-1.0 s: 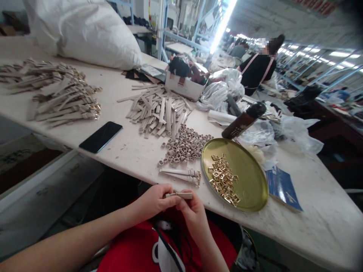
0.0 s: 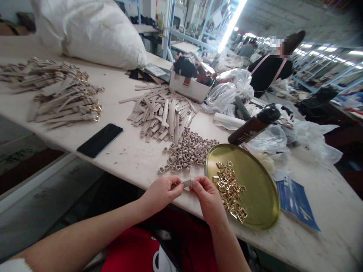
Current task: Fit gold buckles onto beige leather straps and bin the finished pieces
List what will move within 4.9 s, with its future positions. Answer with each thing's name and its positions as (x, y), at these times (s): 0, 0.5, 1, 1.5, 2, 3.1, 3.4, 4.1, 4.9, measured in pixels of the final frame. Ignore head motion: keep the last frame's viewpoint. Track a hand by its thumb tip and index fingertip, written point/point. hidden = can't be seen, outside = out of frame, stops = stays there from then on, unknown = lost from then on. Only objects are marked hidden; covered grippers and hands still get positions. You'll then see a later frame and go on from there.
beige leather strap with gold buckle: (184, 184) (184, 211) (178, 207) (182, 204) (180, 219) (173, 231) (174, 237) (173, 244) (189, 215)
small beige leather loop: (191, 184) (188, 212) (182, 208) hidden hidden hidden hidden hidden hidden
left hand: (184, 185)/(181, 193) (185, 213)/(180, 221) (178, 209)/(181, 207) (181, 203)/(181, 199) (183, 227)/(176, 222) (177, 236)/(169, 239) (179, 238)/(171, 243) (177, 254)/(163, 262) (190, 221)/(180, 231)
right hand: (194, 181)/(194, 183) (193, 210)/(192, 208) (187, 204)/(185, 204) (190, 200)/(184, 201) (188, 217)/(185, 218) (179, 228)/(178, 229) (179, 236)/(177, 239) (178, 244)/(175, 236) (193, 217)/(191, 207)

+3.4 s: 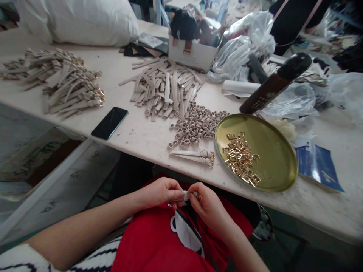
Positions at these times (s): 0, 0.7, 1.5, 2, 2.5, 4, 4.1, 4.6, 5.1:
beige leather strap with gold buckle: (185, 196) (184, 201) (198, 178) (203, 170) (202, 155) hidden hidden hidden hidden
small bunch of buckled beige straps: (193, 156) (193, 156) (193, 156) (193, 156) (202, 160) hidden hidden hidden hidden
beige leather strap: hidden hidden hidden hidden hidden hidden (164, 91) (192, 160) (156, 180)
left hand: (189, 195)/(183, 200) (188, 206)/(177, 213) (199, 182)/(190, 191) (204, 173)/(196, 179) (197, 161)/(195, 156) (165, 92)/(163, 89) (167, 90)/(164, 86) (173, 166)/(173, 166) (174, 168)/(176, 166)
right hand: (190, 195)/(188, 197) (189, 200)/(186, 195) (202, 179)/(199, 173) (211, 169)/(206, 163) (215, 156)/(213, 153) unknown

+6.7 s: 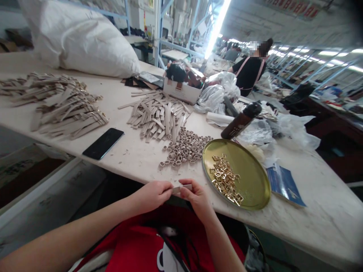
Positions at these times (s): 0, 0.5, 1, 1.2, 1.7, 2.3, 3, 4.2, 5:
beige leather strap: (175, 190) (180, 176) (183, 179) (181, 183) (182, 173) (177, 177) (178, 177) (179, 191) (181, 182)
gold buckle: hidden hidden (215, 157) (214, 158) (193, 177) (183, 180) (183, 181) (176, 186) hidden
left hand: (174, 191)/(173, 197) (182, 173)/(180, 177) (187, 178)/(182, 182) (184, 184)/(179, 187) (187, 181)/(183, 181) (181, 181)/(180, 184) (179, 182)/(180, 185) (180, 194)/(177, 198) (185, 181)/(183, 181)
right hand: (181, 188)/(182, 181) (219, 158)/(219, 157) (217, 158)/(219, 160) (217, 159)/(219, 161) (196, 178)/(194, 176) (186, 181)/(184, 177) (183, 184)/(181, 176) (185, 190)/(183, 194) (193, 171)/(188, 174)

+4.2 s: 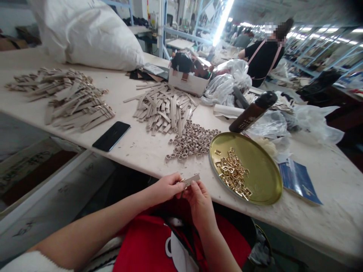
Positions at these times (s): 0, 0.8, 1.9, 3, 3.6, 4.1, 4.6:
beige leather strap: (185, 183) (188, 171) (183, 180) (186, 184) (171, 214) (188, 173) (183, 168)
gold buckle: (183, 178) hidden (183, 184) (199, 185) (201, 202) (196, 173) hidden
small beige leather loop: hidden (199, 167) (185, 180) hidden hidden hidden hidden
left hand: (187, 185)/(183, 190) (191, 173)/(189, 173) (181, 184)/(183, 177) (189, 188)/(189, 183) (189, 205)/(191, 202) (190, 171)/(187, 171) (166, 127)/(166, 126)
right hand: (192, 182)/(189, 185) (200, 163)/(194, 167) (188, 180)/(186, 179) (191, 181)/(191, 182) (192, 200)/(190, 202) (198, 169)/(198, 169) (191, 168)/(196, 161)

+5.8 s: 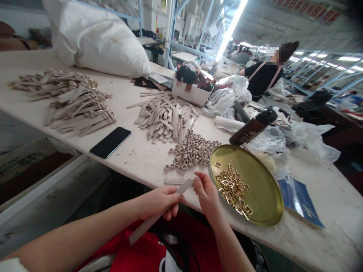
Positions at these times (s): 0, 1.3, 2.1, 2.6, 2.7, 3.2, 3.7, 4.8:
beige leather strap: (162, 212) (169, 177) (167, 222) (167, 223) (168, 222) (167, 222) (169, 218) (163, 244)
small beige leather loop: hidden (194, 200) (204, 206) (201, 202) (201, 201) (200, 207) (195, 217) (184, 245)
left hand: (185, 197)/(184, 202) (167, 165)/(166, 158) (178, 213)/(182, 210) (187, 211)/(187, 208) (186, 211)/(187, 208) (182, 211)/(186, 206) (180, 206)/(187, 195) (176, 228)/(182, 211)
right hand: (196, 178)/(195, 175) (196, 195)/(193, 189) (207, 202)/(204, 205) (203, 200)/(198, 196) (204, 199)/(199, 195) (203, 203)/(203, 206) (197, 210)/(200, 215) (186, 246)/(187, 240)

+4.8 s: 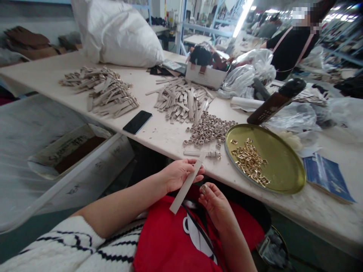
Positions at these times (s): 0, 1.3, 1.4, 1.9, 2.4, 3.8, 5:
beige leather strap: (187, 184) (181, 188) (181, 186) (185, 174) (192, 159) (208, 158) (201, 140)
small beige leather loop: (203, 189) (195, 191) (194, 189) (197, 179) (213, 167) hidden hidden
left hand: (196, 173)/(201, 163) (187, 159)/(199, 168) (188, 158)/(199, 166) (192, 153)/(201, 157) (204, 149)/(208, 158) (208, 153)/(210, 155) (207, 145)/(202, 149)
right hand: (205, 188)/(205, 187) (197, 188)/(195, 187) (197, 187)/(195, 186) (199, 178)/(198, 177) (215, 166)/(214, 166) (205, 157)/(203, 161) (206, 146)/(207, 152)

